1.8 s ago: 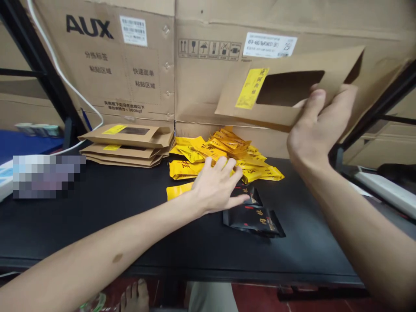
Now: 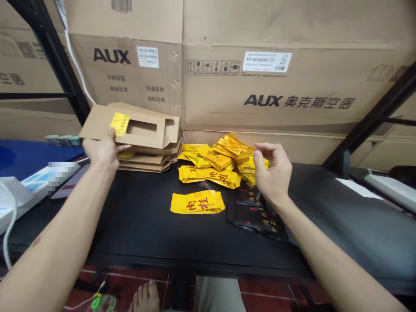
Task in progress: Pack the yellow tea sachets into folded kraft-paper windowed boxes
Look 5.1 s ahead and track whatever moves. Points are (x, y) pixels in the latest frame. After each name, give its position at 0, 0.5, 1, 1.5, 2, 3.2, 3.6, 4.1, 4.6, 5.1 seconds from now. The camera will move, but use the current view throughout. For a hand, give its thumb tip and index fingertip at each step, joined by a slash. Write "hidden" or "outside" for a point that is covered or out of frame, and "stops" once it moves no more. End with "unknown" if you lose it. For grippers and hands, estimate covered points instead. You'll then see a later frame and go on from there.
kraft-paper windowed box with yellow label: (131, 127) (132, 137) (142, 148) (142, 158) (135, 139) stops
left hand: (116, 128)/(108, 132) (120, 128)/(115, 133) (157, 156)/(155, 145) (160, 165)/(161, 162) (167, 155)/(167, 144) (180, 165)/(181, 168) (180, 165)/(181, 168) (180, 165)/(180, 168) (180, 165)/(180, 168) (147, 143)/(151, 126)
right hand: (256, 151)/(254, 148) (253, 154)/(249, 154) (248, 156)/(244, 158) (244, 159)/(241, 160) (238, 163)/(238, 160) stops

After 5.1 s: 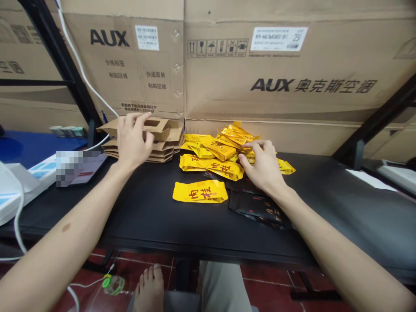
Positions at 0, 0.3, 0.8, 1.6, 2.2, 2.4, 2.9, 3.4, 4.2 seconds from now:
kraft-paper windowed box with yellow label: (137, 125) (138, 129) (185, 127) (194, 126) (192, 150) (190, 156) (200, 126) (219, 139) (212, 138)
left hand: (149, 131)/(153, 114) (146, 139)/(148, 130) (182, 143)/(192, 138) (198, 150)/(207, 145) (179, 130)/(176, 129) (183, 145)/(185, 138) (185, 129)/(185, 120) (199, 161)/(204, 133) (196, 155)/(199, 132)
right hand: (241, 155)/(242, 147) (241, 155)/(242, 147) (234, 151)/(233, 146) (226, 161)/(231, 128) (235, 154)/(231, 145) (246, 139)/(240, 140) (223, 165)/(229, 144) (230, 156)/(243, 135) (225, 172)/(225, 141)

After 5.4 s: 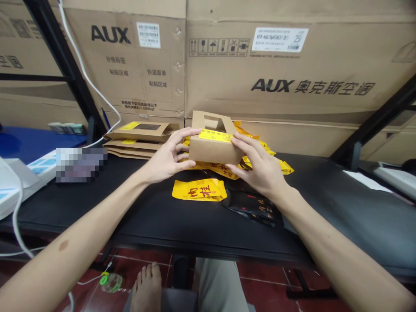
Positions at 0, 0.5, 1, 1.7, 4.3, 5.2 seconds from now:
kraft-paper windowed box with yellow label: (214, 137) (216, 133) (210, 127) (132, 157) (142, 159) (141, 157)
left hand: (197, 165)/(201, 133) (198, 160)/(196, 134) (184, 133)/(175, 128) (130, 163)/(116, 151) (138, 188)/(127, 170) (136, 185)/(127, 167)
right hand: (228, 164)/(228, 139) (223, 163)/(234, 137) (225, 162)/(220, 152) (244, 155)/(239, 148) (107, 155)/(125, 157) (164, 103)/(174, 112)

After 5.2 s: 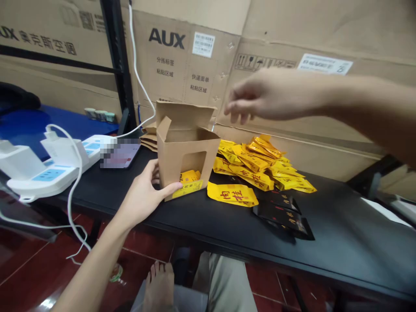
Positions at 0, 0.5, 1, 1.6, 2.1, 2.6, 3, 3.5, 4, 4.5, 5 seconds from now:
orange-yellow tea sachet: hidden hidden (254, 150) (233, 81) (188, 162) (186, 163) (192, 167) (193, 170) (193, 173) stops
right hand: (226, 112)/(229, 121) (223, 146)/(232, 146) (257, 131)/(256, 129) (259, 40)/(242, 20) (190, 131)/(175, 122) (189, 134)/(188, 135) (195, 142)/(200, 147) unknown

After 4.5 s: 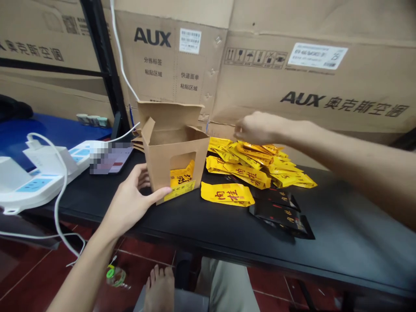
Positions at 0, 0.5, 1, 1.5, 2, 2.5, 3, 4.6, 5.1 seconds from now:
orange-yellow tea sachet: hidden hidden hidden (238, 148) (246, 137) (222, 68) (172, 111) (182, 173) (182, 173)
right hand: (233, 134)/(239, 136) (236, 150)/(242, 143) (236, 147)/(244, 145) (238, 152)/(242, 151) (252, 134)/(250, 125) (234, 66)/(246, 60) (183, 93)/(193, 96) (250, 117)/(255, 123) (256, 144)/(257, 144)

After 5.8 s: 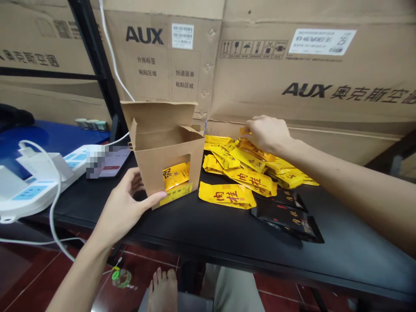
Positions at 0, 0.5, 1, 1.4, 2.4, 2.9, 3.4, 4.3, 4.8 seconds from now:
orange-yellow tea sachet: (246, 133) (250, 126) (223, 125) (169, 123) (175, 158) (176, 167) (175, 178) (175, 171) (175, 171)
right hand: (242, 135)/(245, 132) (259, 114)/(254, 107) unknown

